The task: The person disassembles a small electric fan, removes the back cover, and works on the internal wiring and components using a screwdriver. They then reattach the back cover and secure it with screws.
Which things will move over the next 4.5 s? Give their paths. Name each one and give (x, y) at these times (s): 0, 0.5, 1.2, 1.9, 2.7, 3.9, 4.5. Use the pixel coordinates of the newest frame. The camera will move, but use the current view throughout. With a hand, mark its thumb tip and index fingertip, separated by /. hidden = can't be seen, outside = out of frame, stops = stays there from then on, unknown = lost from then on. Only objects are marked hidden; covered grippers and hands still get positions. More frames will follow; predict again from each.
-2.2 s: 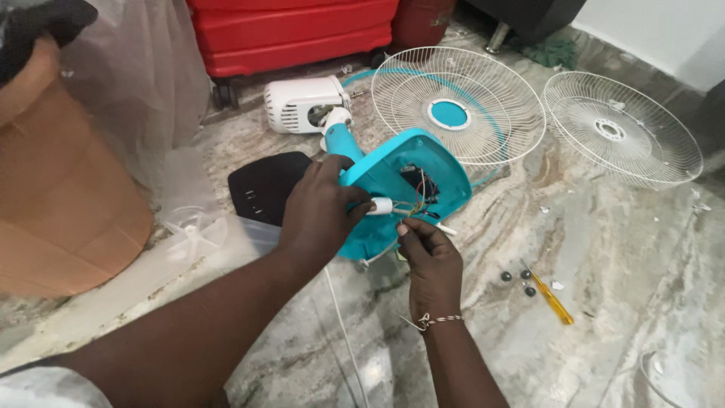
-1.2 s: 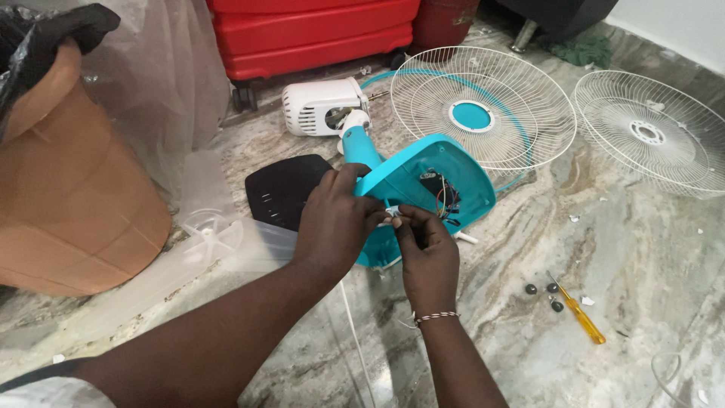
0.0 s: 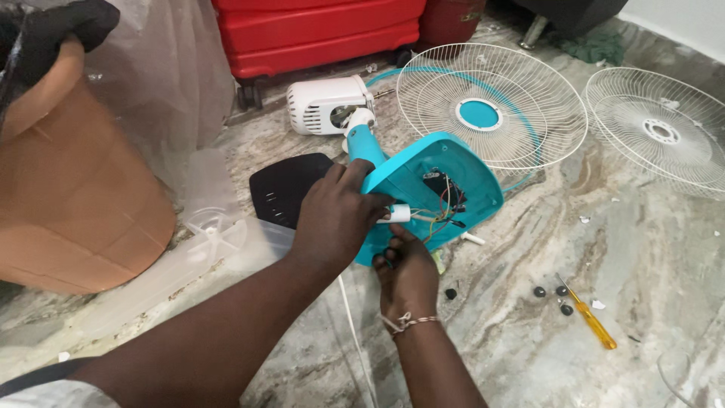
white cylindrical capacitor: (397, 213) (382, 238) (411, 215) (413, 213) (402, 236) (395, 246) (411, 222)
left hand: (382, 219)/(387, 205) (378, 220)/(374, 214) (386, 231)/(381, 215) (382, 224)/(382, 215) (392, 234)/(379, 229) (390, 215)/(390, 228) (400, 206)/(397, 215)
right hand: (402, 237)/(394, 229) (388, 219)/(381, 227) (413, 216)/(425, 207) (421, 209)/(426, 204) (389, 242)/(403, 227) (424, 244)/(432, 235) (377, 260)/(381, 258)

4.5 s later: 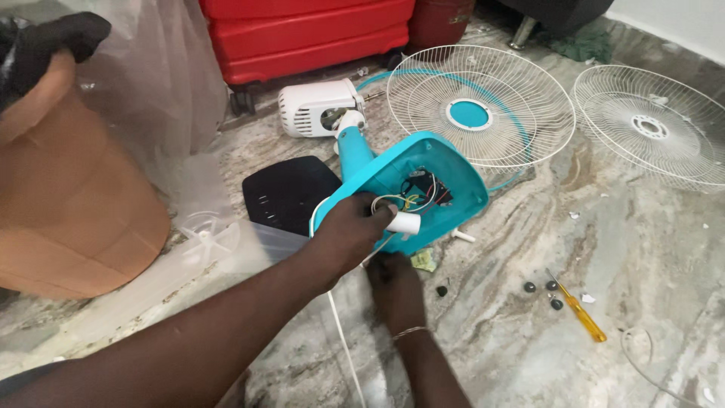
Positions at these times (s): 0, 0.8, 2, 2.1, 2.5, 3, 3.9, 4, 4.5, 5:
teal and white fan body: (391, 179) (392, 183) (391, 40) (391, 37) (375, 26) (391, 46) (371, 74) (377, 70) (372, 69) (379, 63)
white cylindrical capacitor: (403, 223) (407, 233) (431, 54) (430, 33) (405, 36) (411, 36) (386, 5) outside outside outside
left hand: (393, 208)/(391, 217) (401, 223)/(395, 224) outside/(394, 31) outside/(393, 19) outside/(376, 26) outside/(385, 18) outside outside outside outside
right hand: (373, 261)/(377, 260) (350, 264)/(343, 282) (392, 135)/(381, 165) (393, 129)/(382, 160) (521, 95)/(484, 117) (460, 72)/(445, 84) (439, 54)/outside (448, 61)/outside (465, 51)/outside (479, 34)/outside

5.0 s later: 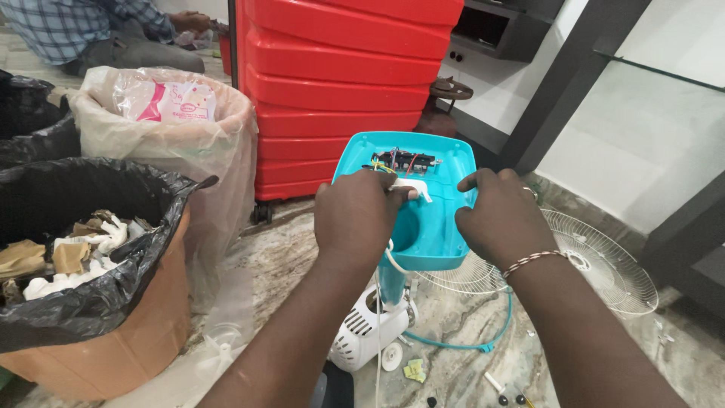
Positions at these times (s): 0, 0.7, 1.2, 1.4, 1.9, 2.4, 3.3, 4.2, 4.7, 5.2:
teal and white fan body: (406, 224) (405, 226) (405, 227) (407, 227) (422, 225) stops
white cylindrical capacitor: (410, 188) (413, 188) (415, 195) (419, 194) (432, 194) (432, 194) (437, 183) (434, 181) (434, 181) hidden
left hand: (413, 195)/(396, 185) (415, 209)/(398, 190) (404, 212)/(414, 176) (403, 205)/(414, 173) (416, 200)/(424, 182) (426, 194)/(429, 188) (438, 200)/(440, 178) (437, 199)/(440, 176) (437, 195)/(444, 173) (438, 188)/(441, 180)
right hand: (467, 215)/(466, 188) (472, 217)/(469, 189) (469, 217)/(469, 189) (461, 185)/(471, 167) (467, 157)/(454, 150) (449, 168)/(446, 159) (457, 173)/(454, 167) (454, 179)/(451, 175) stops

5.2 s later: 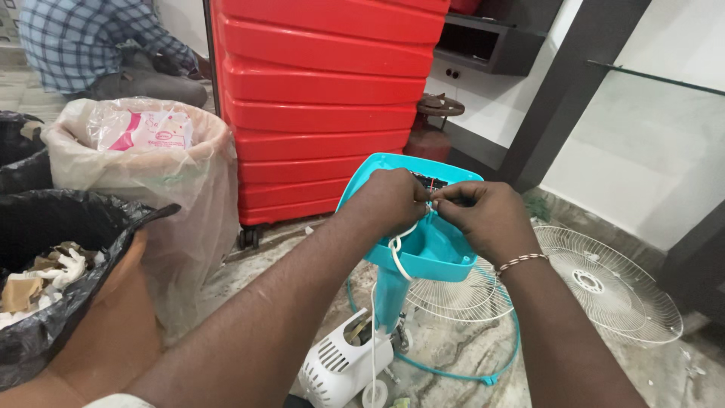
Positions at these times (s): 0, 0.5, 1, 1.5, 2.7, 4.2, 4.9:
teal and white fan body: (408, 246) (410, 244) (410, 244) (410, 241) (427, 256) (436, 269) (429, 261)
yellow screwdriver: hidden hidden hidden hidden outside (546, 396) (549, 183)
left hand: (425, 212)/(428, 203) (421, 214)/(430, 197) (423, 211)/(431, 197) (425, 213)/(434, 198) (450, 228)/(448, 215) (460, 243)/(456, 222) (456, 234)/(452, 223)
right hand: (438, 207)/(437, 201) (437, 205)/(436, 200) (441, 207)/(438, 201) (443, 204)/(441, 203) (509, 341)/(515, 345) (532, 393)/(553, 386) (516, 168)/(518, 172)

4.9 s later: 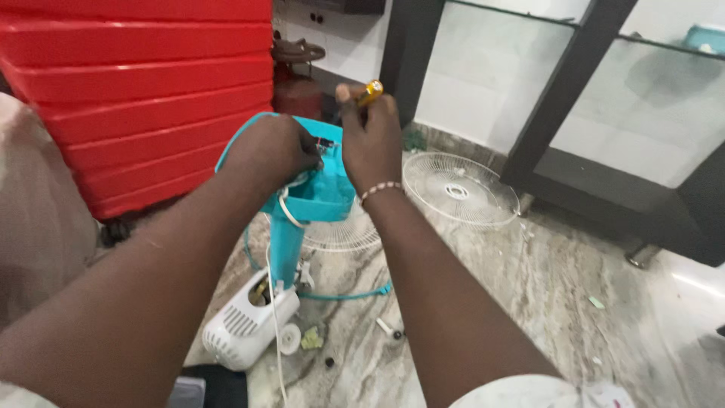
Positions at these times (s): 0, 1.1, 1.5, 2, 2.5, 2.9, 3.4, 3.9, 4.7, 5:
teal and white fan body: (297, 198) (282, 195) stops
yellow screwdriver: (364, 99) (322, 97) (316, 94) (316, 95) (311, 94) (308, 94) (296, 83) stops
left hand: (316, 167)/(311, 158) (294, 163)/(297, 151) (294, 163)/(295, 151) (293, 161)/(295, 150) (295, 162)/(295, 151) (301, 158)/(296, 151) (291, 149)/(296, 144) stops
right hand: (343, 92)/(351, 97) (311, 81)/(329, 71) (301, 85)/(322, 71) (301, 86)/(319, 79) (290, 97)/(324, 49) (294, 86)/(312, 50) (286, 89)/(301, 38) (289, 92)/(306, 44) (288, 93)/(306, 51) (284, 88)/(298, 50)

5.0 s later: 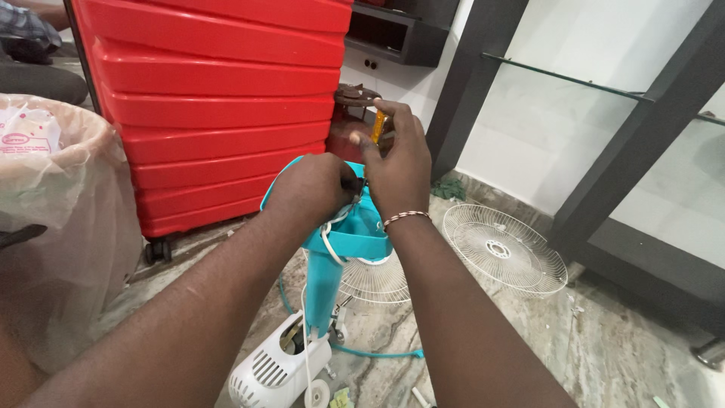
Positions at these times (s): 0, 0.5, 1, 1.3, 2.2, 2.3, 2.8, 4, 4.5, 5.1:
right hand: (356, 139)/(377, 105) (357, 143)/(379, 99) (369, 143)/(384, 97) (361, 147)/(391, 110) (352, 149)/(370, 95) (359, 143)/(369, 95) (355, 149)/(373, 101) stops

